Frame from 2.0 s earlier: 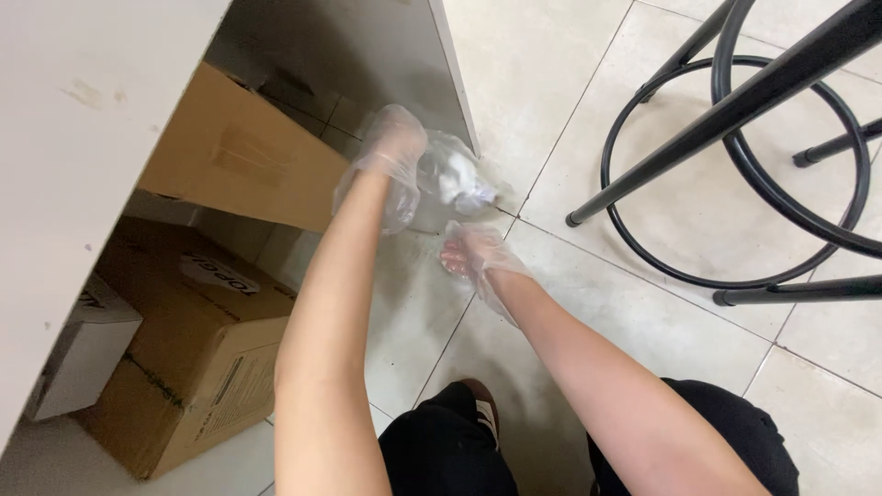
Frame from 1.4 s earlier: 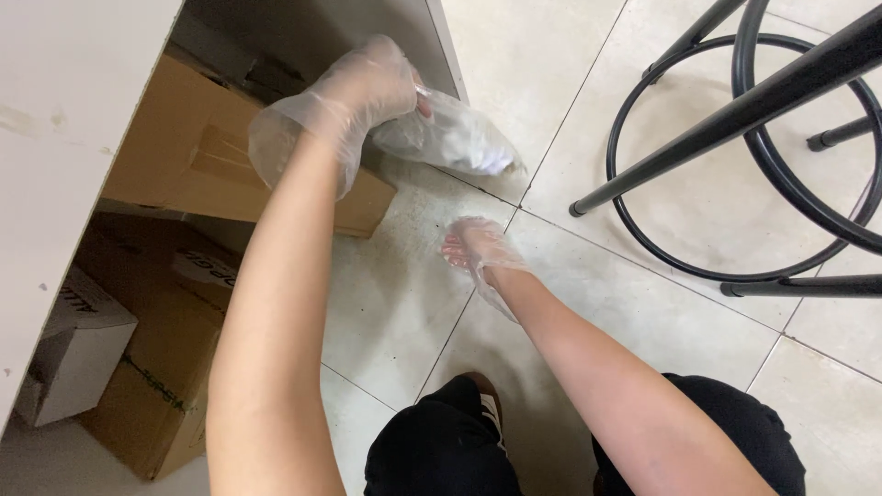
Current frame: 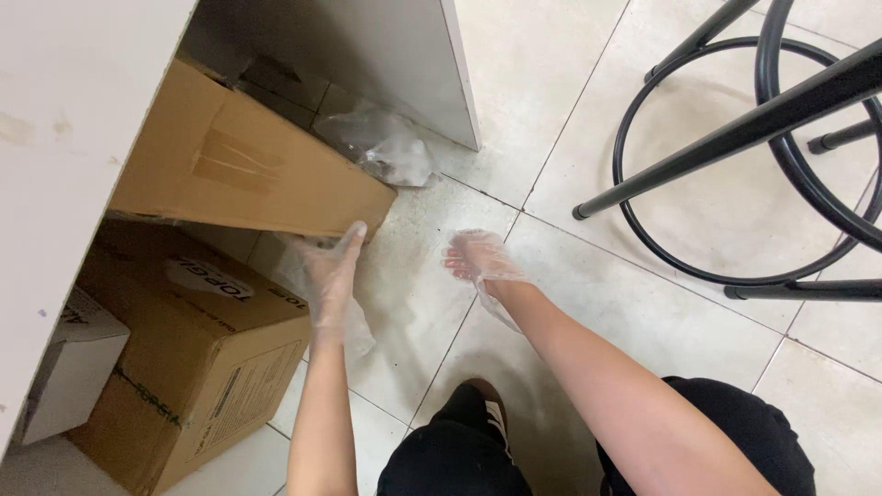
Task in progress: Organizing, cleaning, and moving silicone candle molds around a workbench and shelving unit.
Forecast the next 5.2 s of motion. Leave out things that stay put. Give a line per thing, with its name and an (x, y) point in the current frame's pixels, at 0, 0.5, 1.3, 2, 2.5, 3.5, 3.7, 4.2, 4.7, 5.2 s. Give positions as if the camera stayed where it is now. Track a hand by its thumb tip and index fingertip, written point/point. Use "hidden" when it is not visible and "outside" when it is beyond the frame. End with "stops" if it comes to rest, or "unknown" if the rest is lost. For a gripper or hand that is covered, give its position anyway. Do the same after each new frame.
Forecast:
long plain cardboard box: (241, 163) (226, 105) hidden hidden hidden hidden hidden hidden hidden hidden
left hand: (364, 229)/(306, 226) (371, 205)/(349, 220) (408, 455)/(411, 391) unknown
right hand: (454, 239)/(452, 238) (450, 256)/(449, 257) unknown

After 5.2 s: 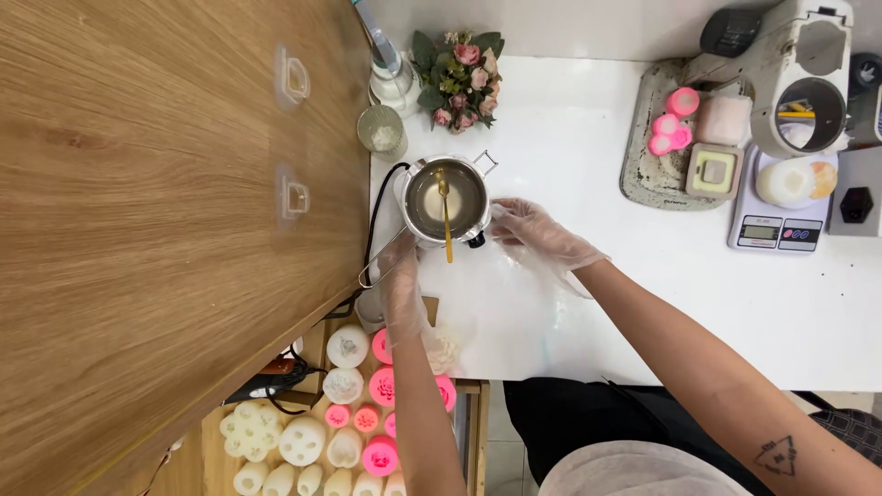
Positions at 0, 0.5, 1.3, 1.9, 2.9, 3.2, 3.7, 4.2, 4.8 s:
steel melting pot with gold spoon: (445, 200) (445, 200) (445, 200) (447, 205) (542, 164) (552, 145) (570, 114) (566, 104) (569, 107)
white electric hot plate: (444, 223) (447, 221) (442, 216) (440, 215) (500, 175) (507, 156) (522, 127) (527, 129) (542, 117)
left hand: (414, 229)/(417, 224) (413, 229)/(417, 221) (414, 226)/(414, 221) (407, 225)/(413, 218) (488, 216)/(498, 216) (512, 199)/(511, 200) (530, 179)/(528, 180) (535, 174)/(531, 177) (551, 194)/(546, 192)
right hand: (496, 210)/(489, 208) (488, 228)/(473, 244) (473, 245)/(492, 234) (480, 197)/(472, 203) (564, 127)/(551, 144) (573, 95)/(561, 114) (583, 61)/(570, 81) (641, 79)/(607, 103) (578, 162)/(586, 165)

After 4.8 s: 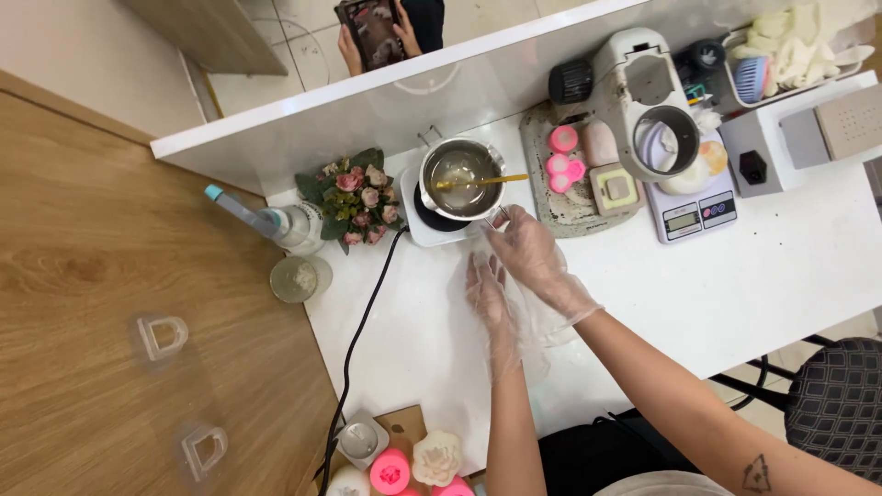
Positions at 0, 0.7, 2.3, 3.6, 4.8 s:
steel melting pot with gold spoon: (462, 180) (659, 136) (666, 71) stops
left hand: (478, 257)/(476, 250) (524, 357)/(513, 343) (593, 385)/(576, 366) outside outside
right hand: (487, 231)/(496, 229) (729, 181)/(742, 167) (783, 206)/(777, 197) (562, 474)/(561, 449) (554, 478)/(551, 455)

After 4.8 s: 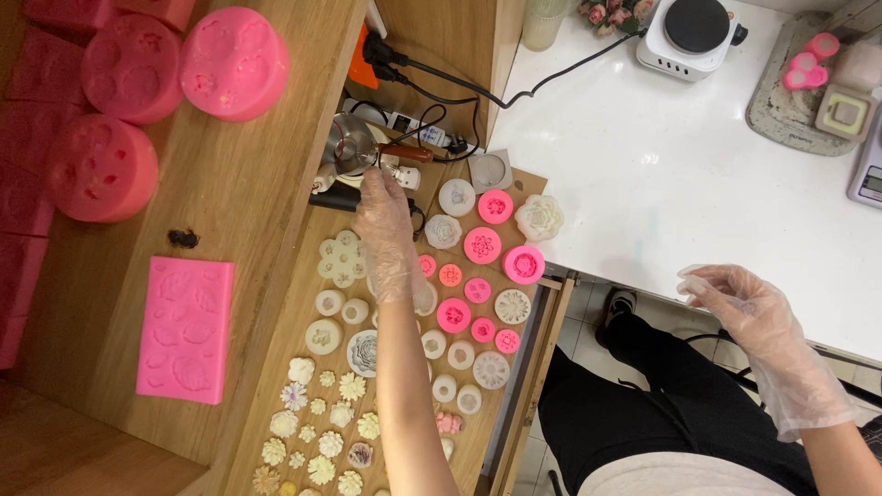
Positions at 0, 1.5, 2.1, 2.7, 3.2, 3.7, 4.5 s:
white electric hot plate: (689, 33) (689, 33) (689, 33) (689, 33) outside (693, 20) (598, 84)
left hand: (384, 176)/(378, 177) (375, 207)/(330, 200) (423, 280)/(392, 273) (522, 325)/(491, 312) (702, 162)/(680, 160) (644, 58)/(638, 63) (567, 112)/(576, 111)
right hand: (693, 285)/(687, 281) (690, 299)/(682, 290) (678, 285)/(670, 273) (763, 44)/(747, 55) outside outside (661, 19)/(643, 50)

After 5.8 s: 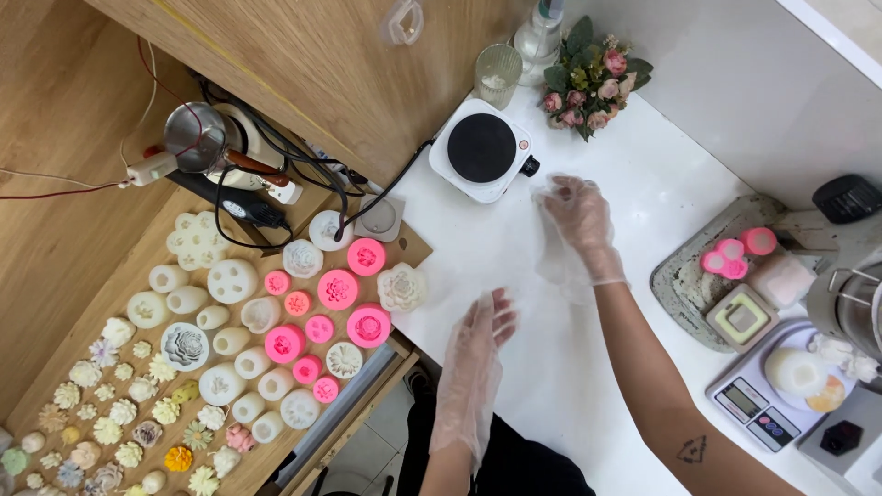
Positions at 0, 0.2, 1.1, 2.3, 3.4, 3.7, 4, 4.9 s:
left hand: (484, 295)/(505, 294) (481, 343)/(501, 342) (478, 234)/(474, 237) (463, 209)/(464, 213) (498, 334)/(499, 328) (460, 406)/(462, 397) (443, 441)/(446, 430) (392, 456)/(399, 454)
right hand: (547, 199)/(555, 185) (542, 205)/(547, 200) (494, 186)/(494, 189) (493, 188)/(486, 192) (566, 273)/(565, 261) (679, 167)/(677, 162) (492, 326)/(482, 313) (479, 324)/(472, 303)

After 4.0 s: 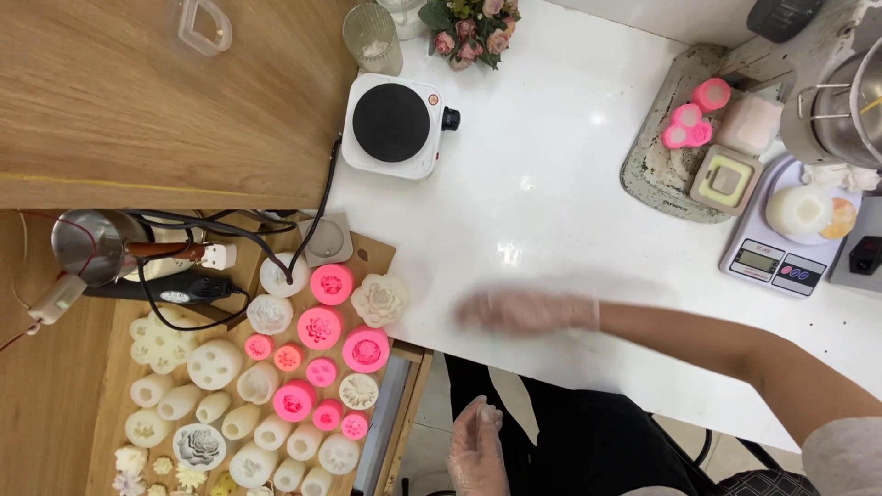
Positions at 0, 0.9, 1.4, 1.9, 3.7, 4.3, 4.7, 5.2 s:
wooden drawer: (400, 420) (400, 420) (400, 420) (376, 387) hidden hidden hidden hidden
pink rectangular leaf mold: hidden hidden hidden hidden outside outside (394, 316) (421, 326)
left hand: (485, 414)/(484, 403) (450, 444)/(457, 438) (412, 473)/(413, 460) (380, 441)/(382, 434) outside outside outside outside
right hand: (477, 290)/(463, 282) (465, 294)/(449, 276) (472, 472)/(465, 455) (481, 488)/(478, 464) outside outside (383, 329)/(394, 302) (411, 319)/(417, 298)

